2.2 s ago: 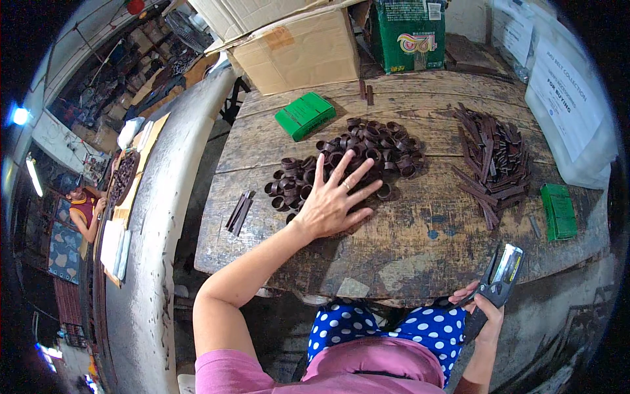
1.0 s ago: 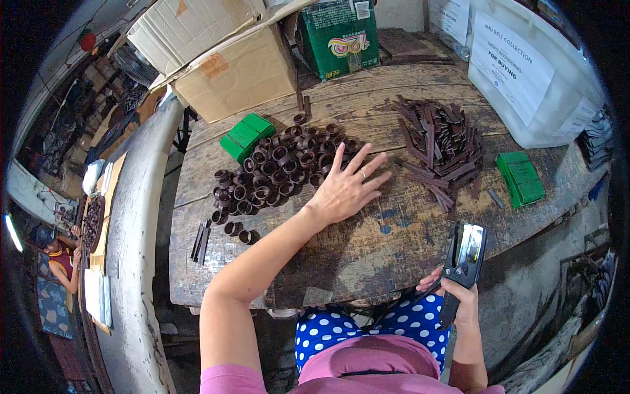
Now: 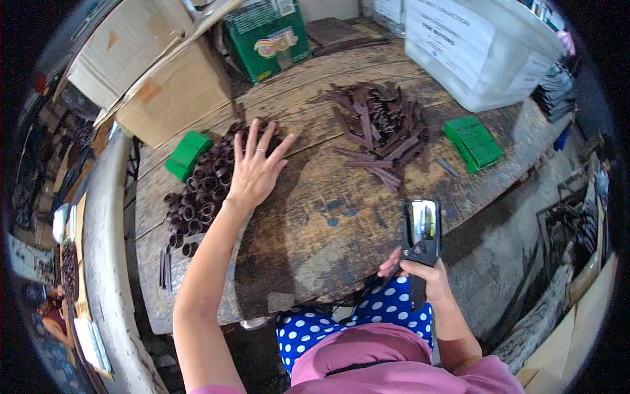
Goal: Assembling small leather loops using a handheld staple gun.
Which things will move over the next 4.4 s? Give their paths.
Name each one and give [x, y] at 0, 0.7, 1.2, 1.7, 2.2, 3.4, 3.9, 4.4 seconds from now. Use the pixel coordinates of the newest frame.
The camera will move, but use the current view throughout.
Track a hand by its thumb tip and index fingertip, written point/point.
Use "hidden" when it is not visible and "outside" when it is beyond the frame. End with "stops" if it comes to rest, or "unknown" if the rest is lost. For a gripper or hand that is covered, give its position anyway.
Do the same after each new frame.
black staple gun: [421, 241] [421, 243] [424, 242] [422, 243] [434, 236] [384, 198] [410, 256] [391, 223]
pile of brown leather loops: [215, 182] [226, 175] stops
brown leather strip: hidden hidden hidden [346, 152] [348, 151] [361, 260] [344, 243] [347, 235]
left hand: [285, 161]/[294, 135] [364, 165]/[365, 146] [308, 161]/[309, 141] [328, 149]/[329, 135] [341, 170]/[335, 172] [353, 286]/[348, 276] [332, 234]/[336, 233] [337, 244]/[342, 241]
right hand: [405, 265]/[396, 257] [403, 266]/[394, 259] [407, 266]/[398, 259] [407, 265]/[397, 257] [417, 264]/[405, 254] [360, 238]/[362, 224] [360, 262]/[364, 243] [357, 250]/[363, 235]

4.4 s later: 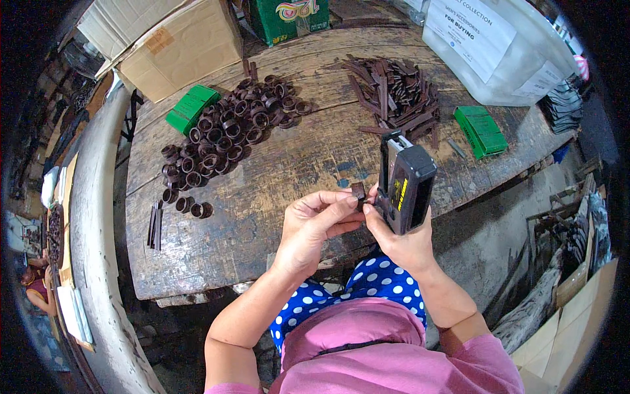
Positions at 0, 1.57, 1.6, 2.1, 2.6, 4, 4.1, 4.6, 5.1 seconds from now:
black staple gun: [404, 185] [382, 234] [382, 235] [381, 236] [382, 235] [372, 225] [373, 226] [398, 217] [395, 215]
brown leather strip: [358, 193] [336, 209] [338, 210] [348, 210] [348, 208] [333, 179] [332, 178] [324, 183] [311, 191]
left hand: [348, 201]/[352, 199] [330, 219]/[328, 215] [331, 220]/[330, 216] [340, 225]/[338, 218] [341, 223]/[339, 214] [322, 183]/[337, 163] [321, 182]/[337, 160] [319, 195]/[321, 185] [305, 201]/[313, 183]
right hand: [367, 210]/[374, 195] [411, 248]/[409, 215] [411, 248]/[409, 216] [410, 247]/[409, 213] [412, 246]/[410, 214] [354, 263]/[351, 252] [356, 263]/[354, 253] [385, 243]/[374, 238] [384, 241]/[373, 236]

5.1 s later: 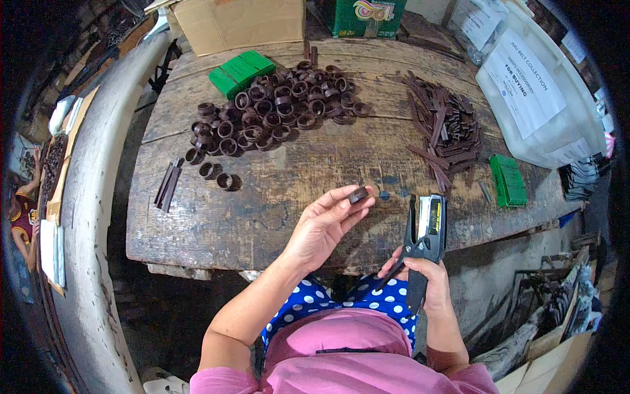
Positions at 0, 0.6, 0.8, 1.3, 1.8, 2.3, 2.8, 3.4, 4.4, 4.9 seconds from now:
black staple gun: [424, 239] [424, 242] [424, 242] [419, 246] [469, 236] [484, 183] [468, 179] [469, 243] [450, 197] [434, 215]
brown leather strip: [357, 195] [346, 154] [270, 86] hidden hidden hidden hidden hidden hidden hidden
brown leather strip: [428, 158] [428, 158] [428, 158] [429, 156] [424, 160] [423, 215] [426, 224] [414, 210] [414, 202] [394, 201]
left hand: [349, 203]/[359, 187] [346, 167]/[346, 156] [285, 83]/[281, 75] [408, 152]/[415, 142] [404, 173]/[403, 177] [403, 227]/[401, 227] [409, 252]/[411, 242] [403, 190]/[404, 190] [406, 208]/[403, 202] [385, 203]/[381, 200]
right hand: [409, 261]/[397, 254] [409, 266]/[398, 257] [408, 265]/[396, 257] [398, 266]/[394, 260] [440, 258]/[437, 244] [443, 196]/[451, 187] [431, 199]/[435, 191] [417, 230]/[432, 215] [414, 217]/[426, 199] [414, 242]/[430, 223]

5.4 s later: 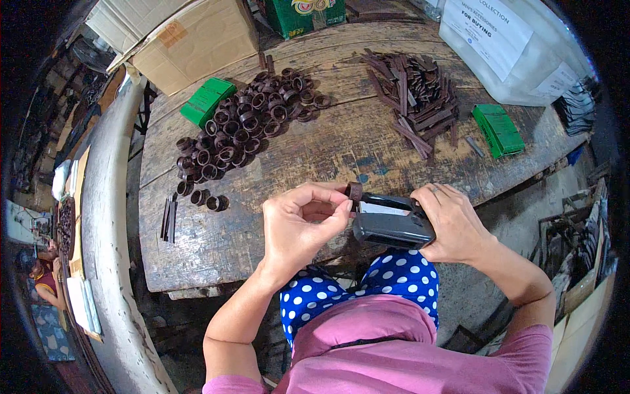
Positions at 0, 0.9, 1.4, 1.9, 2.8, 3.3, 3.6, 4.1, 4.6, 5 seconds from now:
black staple gun: [394, 222] [407, 208] [392, 229] [378, 213] [415, 227] [431, 231] [447, 220] [457, 138] [450, 138] [431, 151]
brown leather strip: [354, 193] [372, 179] [377, 179] [344, 164] [243, 92] hidden hidden hidden hidden hidden
brown leather strip: hidden hidden hidden hidden hidden [404, 131] [400, 128] [403, 187] [405, 194] [389, 183]
left hand: [348, 205]/[345, 199] [306, 172]/[333, 174] [339, 222]/[380, 211] [330, 161]/[346, 143] [257, 90]/[252, 84] [392, 139]/[398, 129] [392, 143]/[388, 135] [395, 208]/[394, 206] [394, 232]/[391, 229] [381, 178]/[378, 172]
right hand: [420, 235]/[420, 201] [396, 246]/[402, 233] [364, 267]/[361, 236] [360, 250]/[358, 241] [397, 258]/[392, 248] [410, 261]/[407, 249] [424, 248]/[421, 236] [419, 165]/[424, 156] [414, 164]/[417, 156] [401, 186]/[405, 176]

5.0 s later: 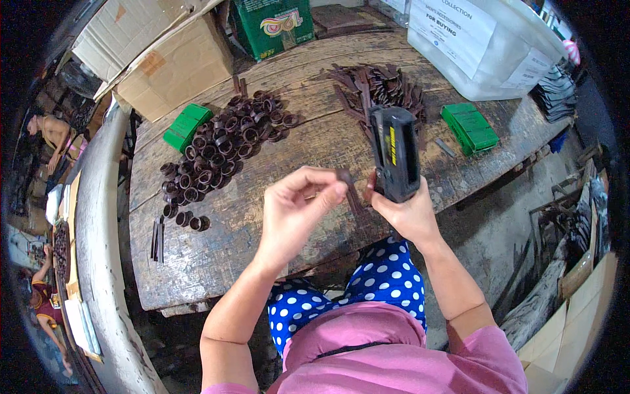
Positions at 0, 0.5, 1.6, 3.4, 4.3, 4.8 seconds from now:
black staple gun: [395, 158] [404, 195] [380, 169] [364, 236] [375, 219] [421, 224]
brown leather strip: [349, 192] [347, 193] [347, 193] [328, 201] [307, 133] hidden
left hand: [340, 189]/[339, 184] [335, 184]/[339, 185] [338, 199]/[336, 197] [302, 215]/[343, 211] [305, 138]/[307, 126] [299, 102]/[300, 92]
right hand: [368, 195]/[372, 184] [357, 211]/[363, 192] [351, 206]/[357, 191] [349, 280]/[348, 258] [361, 250]/[354, 242] [405, 254]/[394, 245]

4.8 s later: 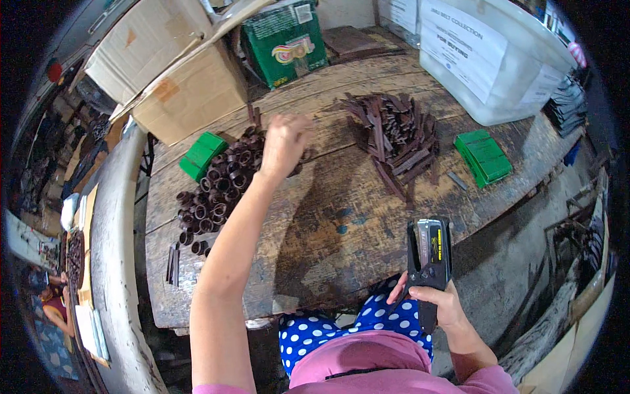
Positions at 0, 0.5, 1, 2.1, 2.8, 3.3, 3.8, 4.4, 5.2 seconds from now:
black staple gun: [429, 263] [443, 256] [444, 213] [405, 191] [420, 254] [399, 215] [397, 213] [381, 267] [381, 272]
brown leather strip: [388, 179] [391, 188] [380, 224] [377, 262] [352, 243] [354, 237] [354, 236] [329, 249] [341, 256]
left hand: [313, 136]/[314, 125] [374, 187]/[378, 182] [370, 249]/[364, 245] [368, 281]/[369, 275] [345, 226]/[349, 226] [348, 235]/[351, 233] [351, 238]/[349, 235] [330, 250]/[327, 246] [339, 264]/[336, 259]
right hand: [411, 293]/[402, 283] [423, 284]/[413, 273] [409, 239]/[410, 226] [377, 227]/[379, 217] [369, 253]/[373, 236] [366, 244]/[374, 228] [364, 244]/[371, 226] [406, 280]/[404, 249] [409, 283]/[406, 253]

